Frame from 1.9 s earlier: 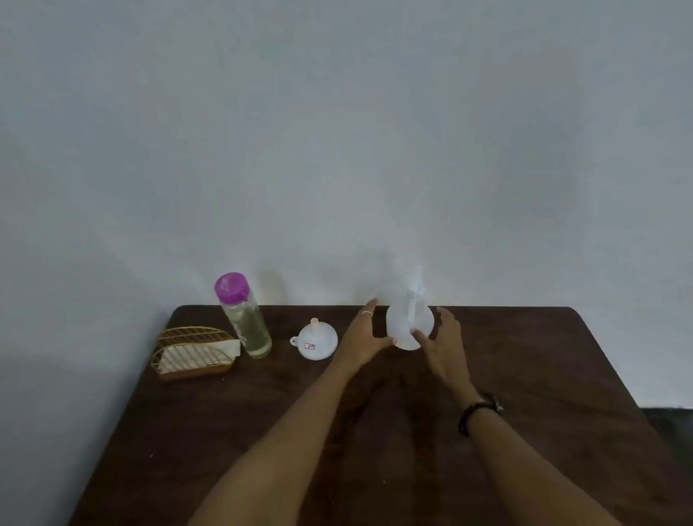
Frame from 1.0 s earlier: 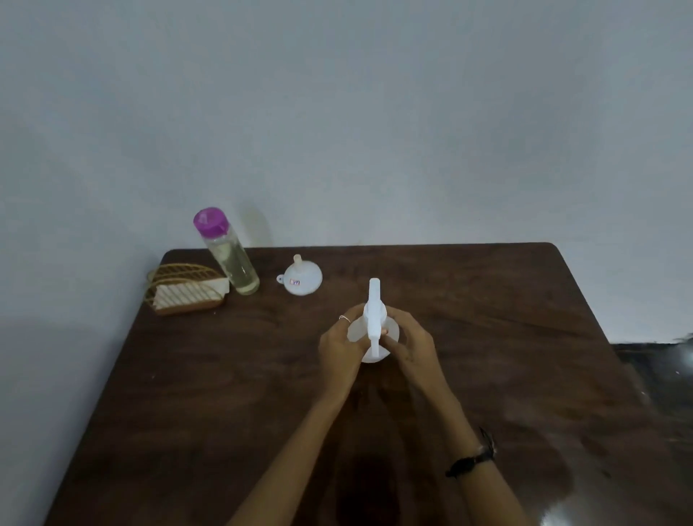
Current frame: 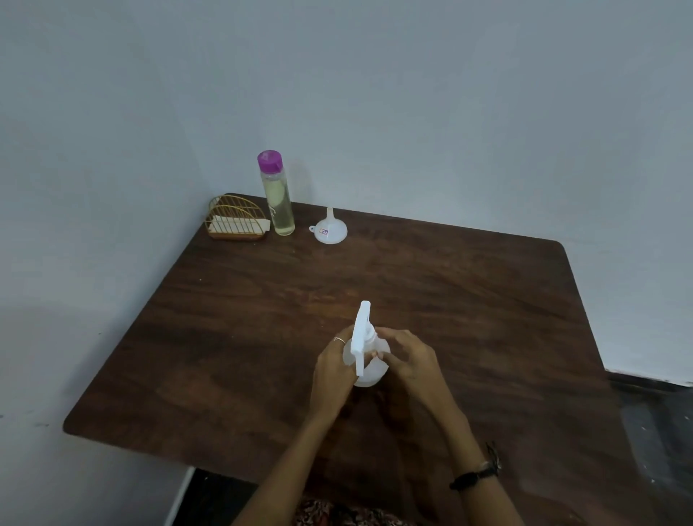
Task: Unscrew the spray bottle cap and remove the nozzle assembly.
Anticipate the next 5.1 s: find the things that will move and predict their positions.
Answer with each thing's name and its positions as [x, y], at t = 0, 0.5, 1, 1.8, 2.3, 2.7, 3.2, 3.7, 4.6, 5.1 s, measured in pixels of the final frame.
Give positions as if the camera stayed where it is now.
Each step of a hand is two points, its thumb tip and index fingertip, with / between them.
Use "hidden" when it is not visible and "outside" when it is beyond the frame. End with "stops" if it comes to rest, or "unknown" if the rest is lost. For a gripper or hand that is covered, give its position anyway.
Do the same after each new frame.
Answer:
white spray nozzle with tube: [362, 332] [362, 331] [366, 327] [363, 329] [363, 330] [362, 329] [361, 330] [364, 328] [370, 269] [411, 167]
left hand: [369, 351]/[360, 337] [353, 346]/[354, 345] [373, 352]/[365, 334] [370, 354]/[358, 331] [370, 353]/[357, 329] [368, 354]/[358, 330] [366, 353]/[356, 330] [368, 352]/[357, 333] [375, 352]/[360, 326] [374, 353]/[358, 329]
right hand: [378, 349]/[371, 330] [363, 332]/[368, 331] [367, 331]/[356, 322] [355, 348]/[370, 296] [359, 340]/[377, 295] [358, 339]/[372, 298] [350, 346]/[372, 297] [353, 339]/[362, 322] [356, 291]/[363, 266] [388, 195]/[398, 182]

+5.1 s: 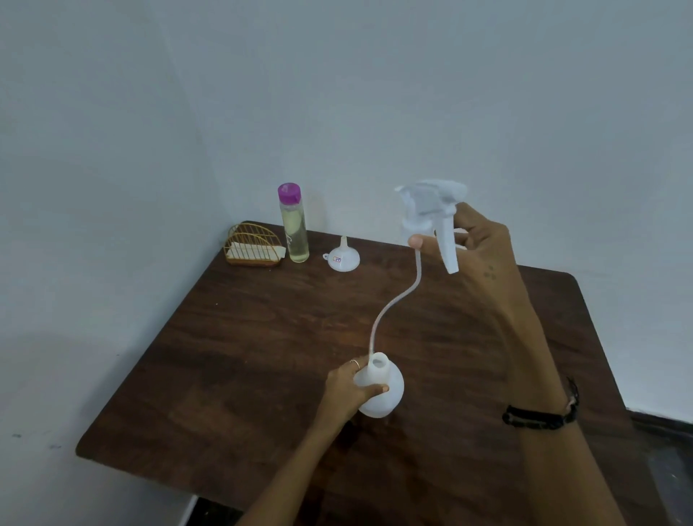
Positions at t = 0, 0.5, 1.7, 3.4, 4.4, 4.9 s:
white spray bottle body: [380, 387] [380, 388] [379, 386] [378, 386] [379, 386] [365, 376]
white spray nozzle with tube: [429, 206] [454, 228] [451, 377] [457, 418] [443, 414] [441, 419]
left hand: [387, 384]/[371, 358] [387, 383]/[374, 355] [387, 385]/[374, 355] [387, 385]/[373, 356] [388, 384]/[373, 356] [373, 373]/[360, 348]
right hand: [406, 231]/[416, 219] [424, 233]/[432, 225] [444, 382]/[437, 373] [419, 391]/[419, 383] [423, 403]/[456, 385] [371, 330]/[376, 319]

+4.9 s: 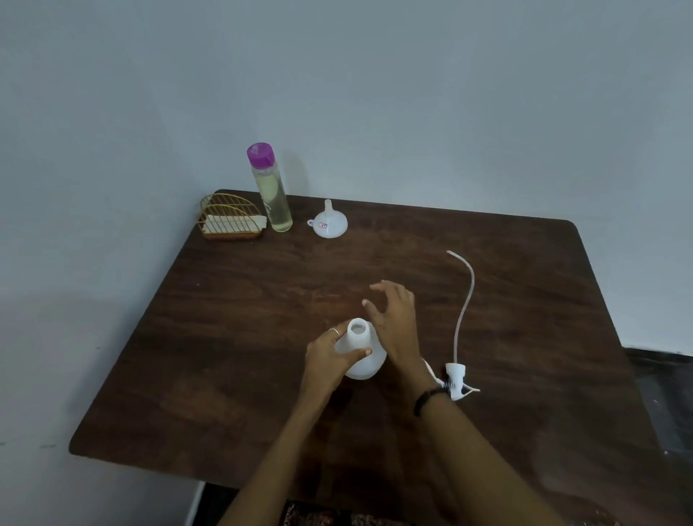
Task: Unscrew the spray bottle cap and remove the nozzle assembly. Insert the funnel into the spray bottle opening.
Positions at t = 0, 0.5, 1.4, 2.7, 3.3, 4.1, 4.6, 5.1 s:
white spray bottle body: [362, 349] [355, 325] [351, 346] stops
white funnel: [330, 222] [330, 222] [330, 222] [348, 204] [343, 260] [346, 295] [349, 303] [350, 303]
left hand: [370, 347]/[355, 321] [360, 321]/[348, 299] [307, 235]/[305, 238] [339, 205]/[319, 203] [354, 282]/[314, 249] [339, 309]/[322, 278] [338, 319]/[321, 285] [340, 317]/[321, 284]
right hand: [365, 302]/[370, 289] [331, 222]/[337, 210] [358, 185]/[357, 204] [361, 203]/[370, 196] [353, 267]/[364, 239] [355, 309]/[367, 269] [354, 319]/[370, 278] [354, 318]/[372, 274]

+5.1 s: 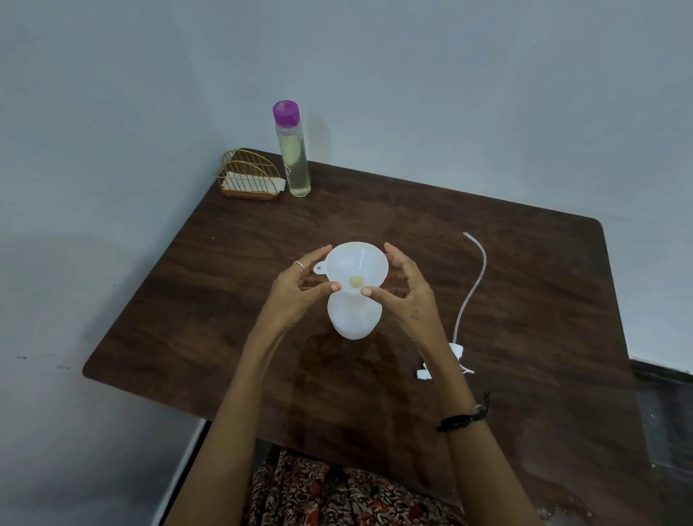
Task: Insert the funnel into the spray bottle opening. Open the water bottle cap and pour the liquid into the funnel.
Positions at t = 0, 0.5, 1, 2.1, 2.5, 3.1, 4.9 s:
clear water bottle: [293, 159] [293, 159] [293, 159] [308, 151] [339, 117] [396, 289] [381, 369]
purple bottle cap: [286, 113] [286, 113] [286, 113] [310, 100] [352, 25] [415, 209] hidden
left hand: [345, 280]/[330, 247] [320, 228]/[315, 205] [295, 153]/[273, 139] [313, 147]/[301, 116] [348, 106]/[330, 45] [420, 299]/[392, 224] [373, 386]/[365, 364]
right hand: [359, 283]/[382, 243] [347, 223]/[356, 200] [299, 141]/[311, 128] [304, 138]/[311, 117] [339, 102]/[359, 51] [402, 287]/[404, 225] unknown

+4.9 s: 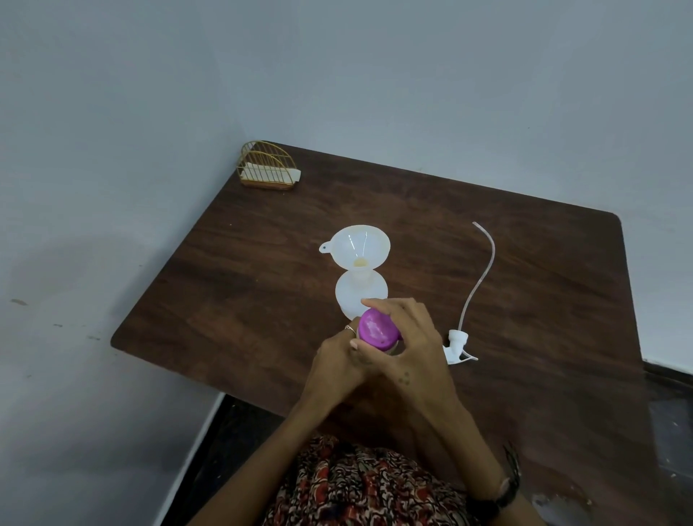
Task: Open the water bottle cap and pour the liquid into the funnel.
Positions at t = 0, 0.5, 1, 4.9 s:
purple bottle cap: hidden hidden [390, 329] [432, 301]
left hand: [376, 364]/[370, 344] [383, 366]/[371, 339] [388, 372]/[391, 344] [384, 373]/[392, 335]

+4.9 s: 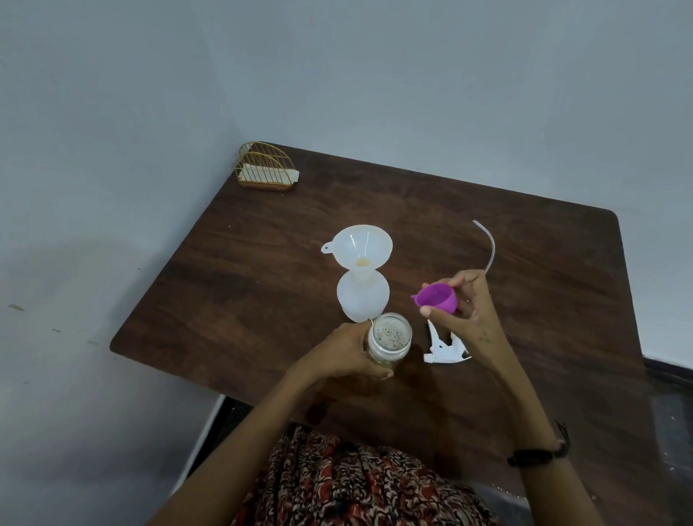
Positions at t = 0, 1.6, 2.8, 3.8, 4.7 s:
white spray bottle body: [363, 293] [363, 293] [361, 299] [320, 274] [320, 277]
clear water bottle: [388, 343] [389, 341] [416, 306] [388, 280] [384, 270]
purple bottle cap: [435, 299] [419, 297] [419, 297] hidden hidden
left hand: [389, 372]/[396, 334] [375, 361]/[363, 308] [370, 270]/[366, 265] [326, 240]/[319, 234] [327, 246]/[321, 249]
right hand: [416, 314]/[442, 282] [365, 365]/[374, 329] [400, 325]/[424, 301] [368, 294]/[389, 266] [369, 283]/[385, 250]

